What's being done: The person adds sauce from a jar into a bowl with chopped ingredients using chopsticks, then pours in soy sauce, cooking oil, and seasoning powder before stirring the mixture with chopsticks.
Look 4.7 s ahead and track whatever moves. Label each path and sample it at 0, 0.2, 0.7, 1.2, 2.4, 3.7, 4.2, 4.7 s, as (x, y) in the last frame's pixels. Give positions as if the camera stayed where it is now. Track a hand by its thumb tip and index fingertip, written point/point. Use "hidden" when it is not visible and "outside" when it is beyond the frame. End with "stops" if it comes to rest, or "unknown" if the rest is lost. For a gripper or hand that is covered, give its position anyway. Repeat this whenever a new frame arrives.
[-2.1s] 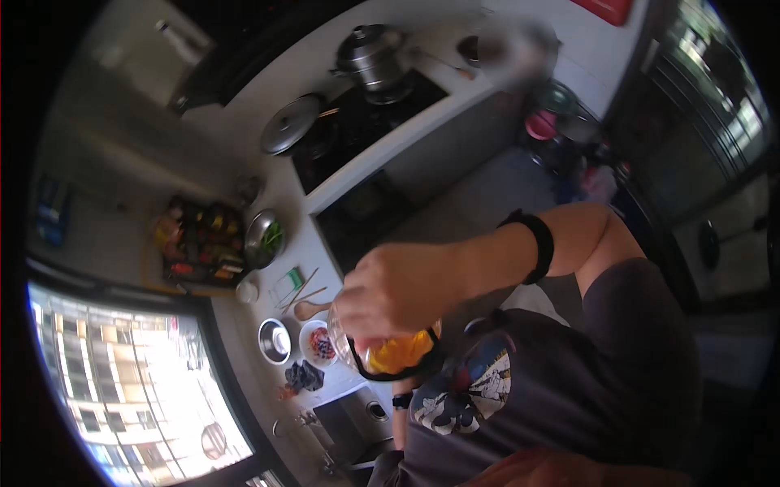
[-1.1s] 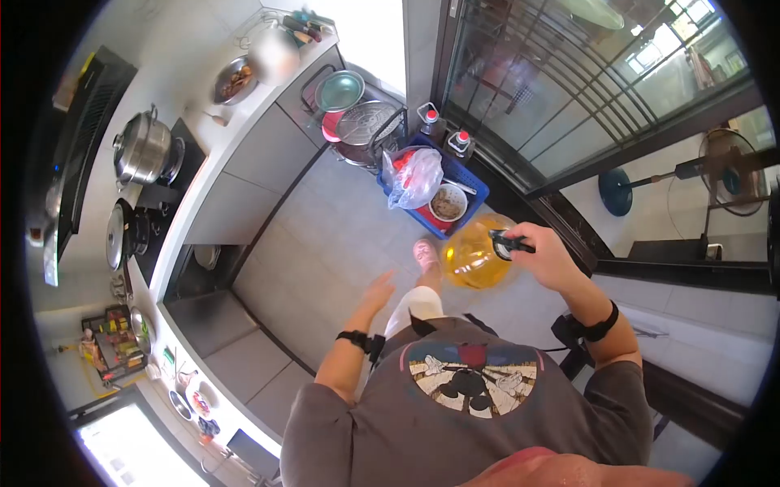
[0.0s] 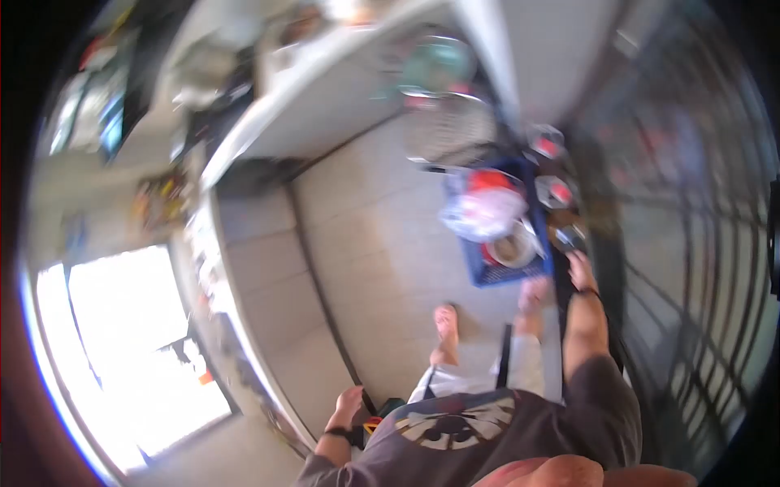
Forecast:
white bowl of chopped chili mixture: (210, 277) (210, 277) (210, 277) (210, 277) (208, 278) (175, 283) stops
pair of wooden chopsticks: (204, 244) (204, 244) (204, 244) (204, 244) (170, 265) (150, 277) stops
left hand: (363, 398)/(363, 389) (361, 390)/(363, 383) (298, 381)/(299, 377) (227, 324)/(229, 320) (210, 287)/(212, 284) (176, 291)/(178, 290) stops
right hand: (568, 258)/(569, 249) (574, 279)/(577, 279) (400, 240)/(404, 236) (203, 238)/(203, 238) (171, 253)/(171, 254) (147, 272)/(150, 273) (147, 275)/(150, 276) unknown

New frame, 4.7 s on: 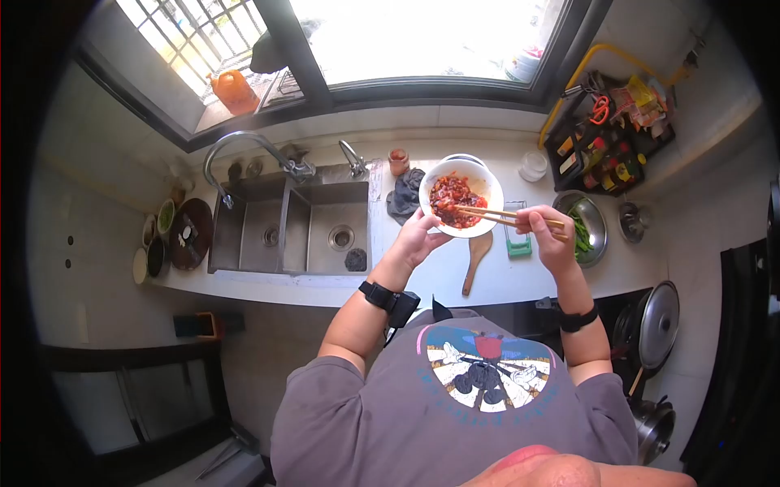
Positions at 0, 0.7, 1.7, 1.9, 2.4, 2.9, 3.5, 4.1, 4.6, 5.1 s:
white bowl of chopped chili mixture: (461, 198) (461, 207) (465, 211) (466, 209) (468, 205) (474, 207) (476, 209) (477, 222) (429, 238) (420, 242)
pair of wooden chopsticks: (511, 209) (514, 206) (528, 235) (543, 218) (538, 229) (546, 210) (565, 231) (613, 301) (638, 352) (639, 304)
left hand: (440, 217)/(441, 198) (440, 228)/(441, 208) (438, 227)/(440, 206) (439, 225)/(440, 206) (441, 225)/(442, 205) (445, 223)/(448, 204) (442, 225)/(447, 205) (425, 233)/(445, 216) (402, 253)/(407, 238) (405, 258)/(405, 247)

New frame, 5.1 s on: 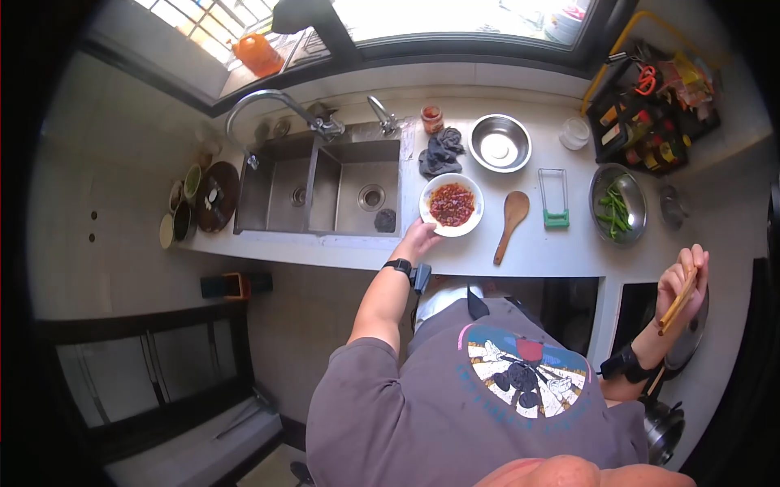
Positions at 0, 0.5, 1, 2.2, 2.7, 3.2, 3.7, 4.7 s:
pair of wooden chopsticks: (678, 302) (571, 230) (332, 175) (296, 157) (370, 218) (459, 215) (458, 218) (480, 212)
left hand: (435, 220)/(436, 209) (349, 134)/(343, 135) (303, 143)/(305, 138) (285, 176)/(290, 175) (336, 149)/(338, 129) (341, 131)/(343, 116) (421, 224)/(418, 208) (448, 224)/(449, 201)
right hand: (704, 249)/(697, 265) (644, 232)/(631, 235) (361, 165)/(356, 166) (303, 137)/(302, 143) (372, 215)/(376, 215) (462, 221)/(465, 218) (463, 218)/(462, 216) (488, 213)/(488, 211)

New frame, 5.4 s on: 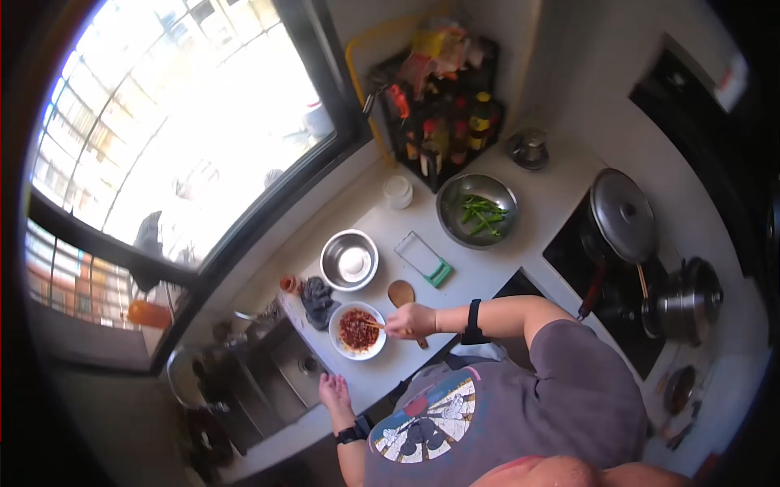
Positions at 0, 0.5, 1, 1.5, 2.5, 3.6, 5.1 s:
pink and green plastic seasoning bag: hidden hidden (476, 42) (485, 39) (314, 367) (315, 369) (322, 375)
left hand: (328, 374)/(322, 370) (332, 416)/(318, 416) (305, 427)/(293, 424) (295, 371)/(280, 362) (326, 378)/(317, 372) (319, 383)/(304, 379) (328, 388)/(316, 382)
right hand: (394, 333)/(393, 329) (396, 322)/(383, 325) (483, 56)/(490, 43) (492, 37)/(493, 40) (399, 288)/(390, 282) (417, 269)/(411, 263) (413, 286)/(405, 279)

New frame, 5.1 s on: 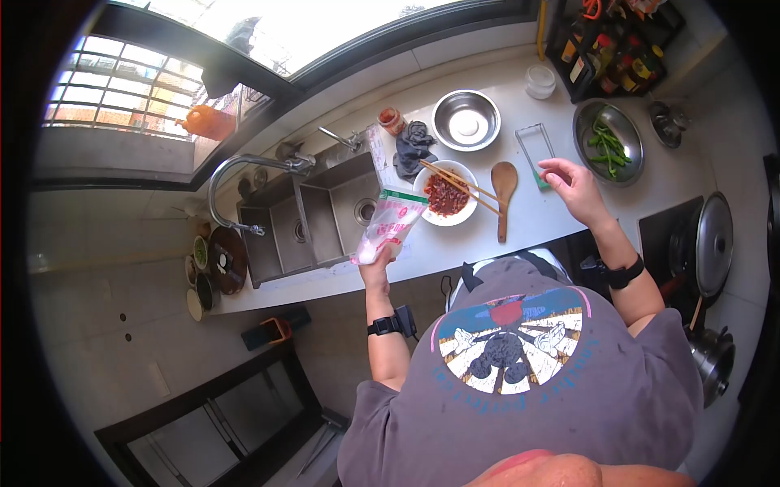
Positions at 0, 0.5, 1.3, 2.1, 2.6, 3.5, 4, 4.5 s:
white bowl of chopped chili mixture: (446, 192) (446, 192) (446, 192) (446, 192) (446, 191) (447, 193) (426, 186) (412, 170)
pair of wooden chopsticks: (462, 185) (462, 185) (462, 185) (462, 185) (469, 183) (462, 211) (444, 198) (422, 188)
pink and green plastic seasoning bag: (389, 226) (371, 226) (696, 65) hidden hidden hidden hidden hidden
left hand: (390, 243)/(378, 231) (386, 242)/(383, 230) (522, 170)/(519, 148) (431, 229)/(419, 226) (446, 216)/(434, 199) (445, 218)/(440, 198) (425, 210)/(418, 194) (409, 194)/(400, 178)
right hand: (549, 173)/(543, 162) (548, 179)/(541, 168) (700, 79)/(695, 85) (515, 180)/(494, 178) (485, 203)/(482, 202) (470, 214)/(465, 208) (451, 198)/(445, 194) (429, 190)/(422, 186)

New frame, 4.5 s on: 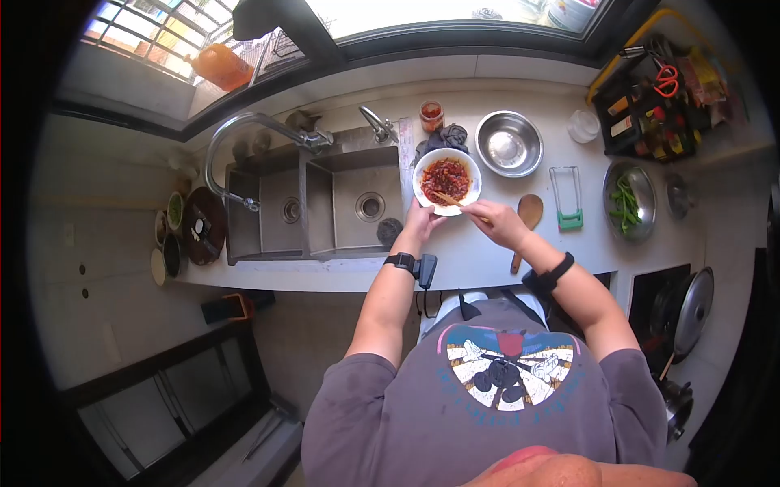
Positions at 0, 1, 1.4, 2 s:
white bowl of chopped chili mixture: (447, 181) (480, 216) (483, 214) (500, 160)
pair of wooden chopsticks: (462, 206) (491, 225) (504, 237) (526, 196)
left hand: (434, 204)/(426, 184) (465, 241)/(458, 216) (462, 230)/(459, 208) (479, 176)/(475, 162)
right hand: (473, 212)/(467, 205) (502, 235)/(498, 226) (517, 254)/(517, 247) (539, 218)/(538, 208)

